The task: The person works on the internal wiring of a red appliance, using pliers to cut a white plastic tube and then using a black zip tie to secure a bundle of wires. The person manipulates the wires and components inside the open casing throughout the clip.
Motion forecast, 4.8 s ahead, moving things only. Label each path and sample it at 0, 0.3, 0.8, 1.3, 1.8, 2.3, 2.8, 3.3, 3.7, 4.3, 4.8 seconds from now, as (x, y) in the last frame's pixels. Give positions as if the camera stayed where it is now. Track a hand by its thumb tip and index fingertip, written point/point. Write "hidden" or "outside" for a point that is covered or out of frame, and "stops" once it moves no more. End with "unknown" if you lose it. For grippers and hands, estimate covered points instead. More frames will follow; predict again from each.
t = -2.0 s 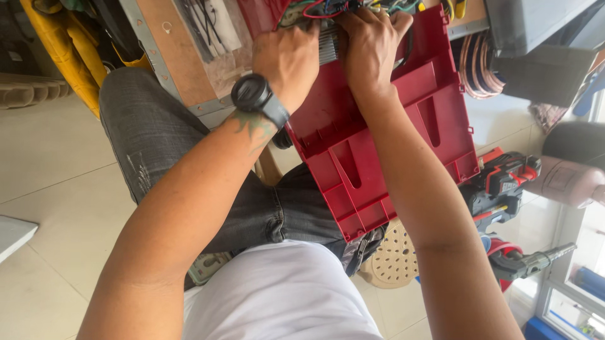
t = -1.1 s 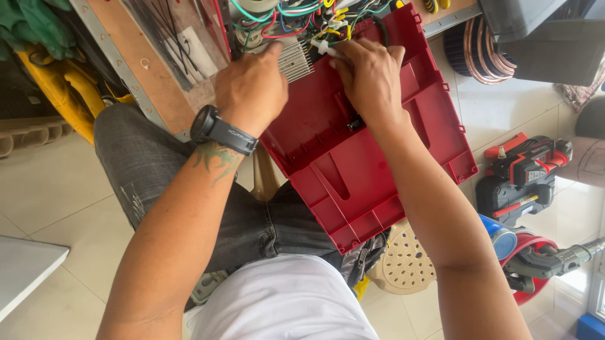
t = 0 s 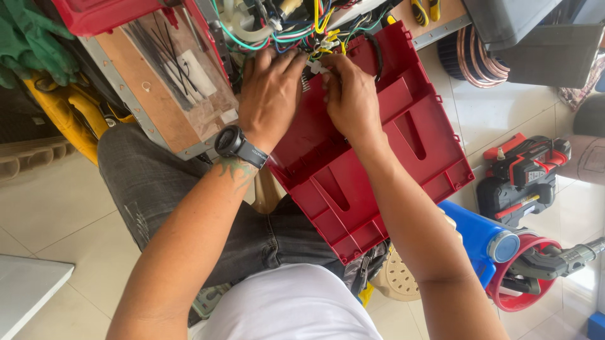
red plastic cover panel: (364, 151) (364, 151) (364, 151) (364, 151) (364, 151) (364, 151) (364, 151) (353, 147) (352, 141) (354, 136) (353, 142)
white plastic tube with connector: (320, 69) (322, 77) (320, 71) (310, 72) (310, 67) (319, 65) (326, 72) (325, 79) (320, 75) (323, 65) (333, 75)
left hand: (295, 72)/(301, 55) (297, 75)/(296, 55) (303, 76)/(303, 50) (301, 71)/(300, 53) (299, 66)/(301, 55) (280, 74)/(289, 68) (285, 97)/(284, 93) (276, 188)/(298, 168) (287, 183)/(297, 155) (283, 178)/(291, 151) (282, 176)/(285, 144)
right hand: (326, 75)/(323, 59) (318, 73)/(321, 61) (318, 68)/(322, 58) (317, 80)/(312, 62) (313, 70)/(315, 65) (324, 70)/(323, 60) (335, 85)/(336, 76) (335, 90)/(338, 77) (333, 87)/(331, 77) (340, 77)/(332, 72) (340, 79)/(340, 86)

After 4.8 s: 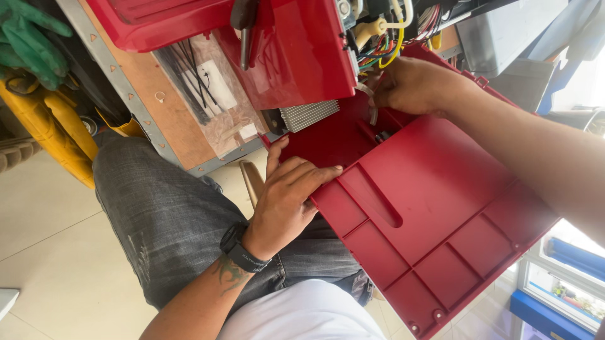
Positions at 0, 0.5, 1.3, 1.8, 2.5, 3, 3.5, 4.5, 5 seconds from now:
red plastic cover panel: (405, 165) (404, 165) (402, 164) (401, 164) (401, 166) (398, 167) (394, 168) (388, 165) (388, 165)
white plastic tube with connector: (368, 93) (375, 111) (377, 107) (375, 105) (373, 103) (365, 88) (360, 85) (365, 90) (369, 88)
left hand: (325, 198)/(340, 166) (323, 197)/(335, 166) (323, 193)/(332, 167) (327, 196)/(334, 168) (330, 198)/(333, 170) (326, 204)/(332, 177) (324, 209)/(331, 181) (291, 184)/(313, 177) (284, 172)/(290, 164)
right hand: (376, 98)/(373, 104) (364, 84)/(364, 82) (364, 78)/(364, 76) (362, 82)/(367, 74) (374, 96)/(373, 100) (374, 102)/(371, 94) (367, 92)/(365, 92) (371, 104)/(373, 85) (383, 102)/(367, 74)

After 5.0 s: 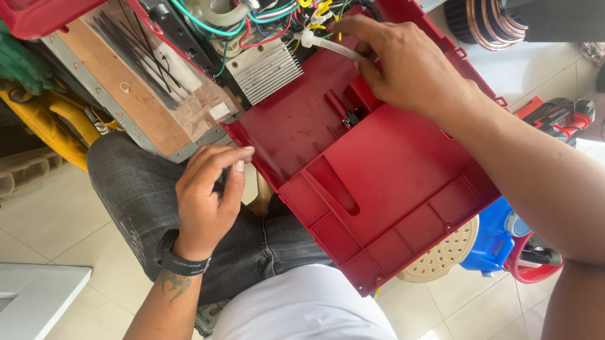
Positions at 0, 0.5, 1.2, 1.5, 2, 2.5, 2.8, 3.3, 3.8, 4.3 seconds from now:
red plastic cover panel: (367, 137) (367, 137) (387, 129) (386, 130) (368, 140) (352, 144) stops
white plastic tube with connector: (337, 48) (314, 38) (352, 38) (355, 40) (355, 40) (307, 38) (313, 39) (334, 51) (340, 44) (340, 44)
left hand: (243, 156)/(248, 147) (247, 96)/(244, 86) (259, 115)/(263, 103) (271, 117)/(269, 107) (267, 104)/(267, 97) (281, 48)/(283, 41) (283, 48)/(283, 44) (317, 120)/(306, 111) (139, 71)/(153, 54) (138, 65)/(147, 52)
right hand: (361, 62)/(336, 31) (325, 38)/(327, 34) (375, 49)/(381, 39) (467, 75)/(477, 55) (449, 101)/(446, 89) (320, 61)/(319, 39) (312, 42)/(317, 30) (339, 56)/(342, 38) (403, 126)/(410, 118) (323, 147)/(320, 134)

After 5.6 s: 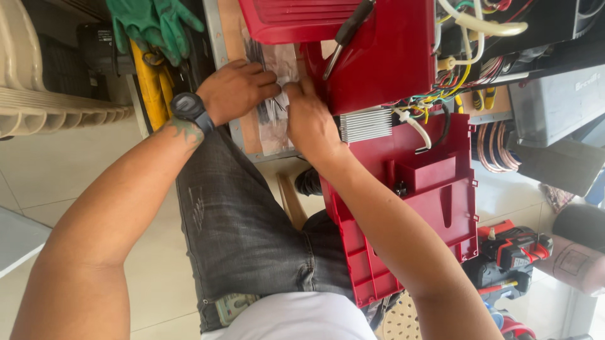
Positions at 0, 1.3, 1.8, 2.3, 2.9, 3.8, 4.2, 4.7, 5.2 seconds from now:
black zip tie: hidden hidden hidden hidden (276, 98) (274, 98) (309, 168) (342, 175) (361, 157)
black zip tie: hidden (224, 59) (221, 78) stops
clear bag of zip ties: (272, 99) (276, 95) (273, 93) (274, 96) (279, 98) (278, 100) (278, 102) (286, 106) (286, 106)
left hand: (260, 94)/(273, 89) (266, 128)/(268, 109) (265, 129)/(265, 115) (265, 127)/(268, 114) (265, 127)/(271, 119) (264, 129)/(271, 119) (264, 128)/(270, 117) (346, 161)/(340, 159) (343, 135)/(338, 137)
right hand: (291, 109)/(289, 88) (300, 127)/(293, 124) (287, 124)/(288, 113) (294, 126)/(290, 118) (282, 129)/(285, 124) (278, 137)/(285, 129) (339, 205)/(344, 192) (350, 200)/(354, 202) (386, 187)/(388, 187)

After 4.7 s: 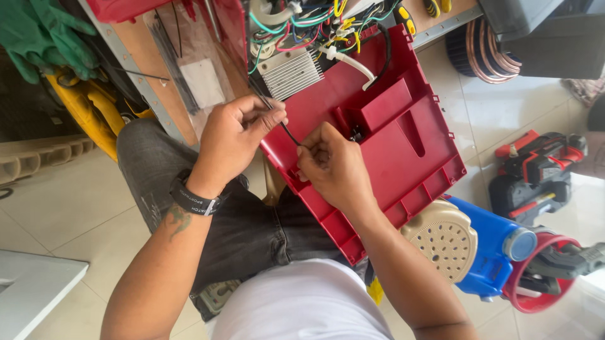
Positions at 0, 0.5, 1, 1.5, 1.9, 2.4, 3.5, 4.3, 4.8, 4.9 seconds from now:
white plastic tube with connector: (355, 64) (355, 64) (355, 64) (355, 64) (355, 64) (355, 64) (353, 72) (337, 58) (330, 65) (330, 66)
black zip tie: (285, 129) (298, 104) (318, 124) (316, 95) (327, 92) (369, 75) (359, 91) (319, 75) (311, 65) (309, 64)
black zip tie: (262, 98) (267, 100) (280, 124) (283, 107) (284, 95) (329, 89) (339, 77) hidden hidden hidden
left hand: (282, 113)/(280, 113) (262, 87)/(263, 91) (304, 122)/(308, 102) (304, 99)/(303, 86) (321, 107)/(310, 99) (347, 104)/(356, 90) (353, 94)/(350, 95) (310, 84)/(315, 76) (305, 77)/(301, 77) (304, 76)/(300, 76)
right hand: (302, 151)/(309, 152) (341, 126)/(343, 124) (346, 142)/(342, 138) (331, 131)/(332, 114) (331, 128)/(341, 114) (357, 102)/(362, 100) (378, 84)/(377, 78) (339, 56)/(339, 50) (324, 66)/(326, 51) (324, 68)/(326, 50)

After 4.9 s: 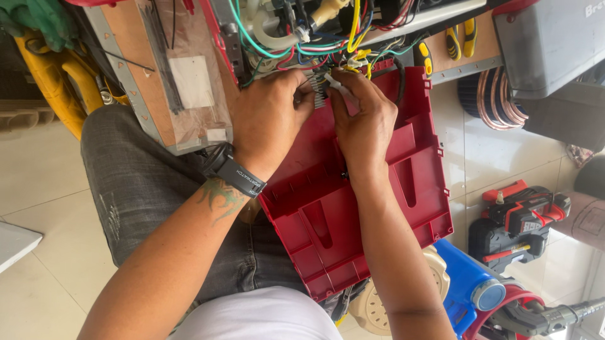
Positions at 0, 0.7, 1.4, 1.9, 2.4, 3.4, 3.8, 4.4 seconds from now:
black zip tie: (317, 80) (319, 77) (318, 72) (318, 68) (320, 68) (323, 86) (322, 90) (322, 72)
black zip tie: hidden hidden hidden hidden (296, 71) (302, 83) (293, 88) (301, 88)
left hand: (309, 91)/(304, 91) (315, 95)/(309, 90) (315, 87)/(308, 82) (324, 76)/(318, 71) (322, 81)/(317, 78) (322, 98)/(319, 96) (324, 98)/(321, 100) (320, 112)/(316, 111)
right hand: (333, 87)/(337, 68) (331, 91)/(333, 67) (325, 95)/(332, 68) (320, 89)/(330, 71) (323, 89)/(335, 62) (328, 76)/(339, 62) (334, 77)/(339, 58) (333, 80)/(335, 68)

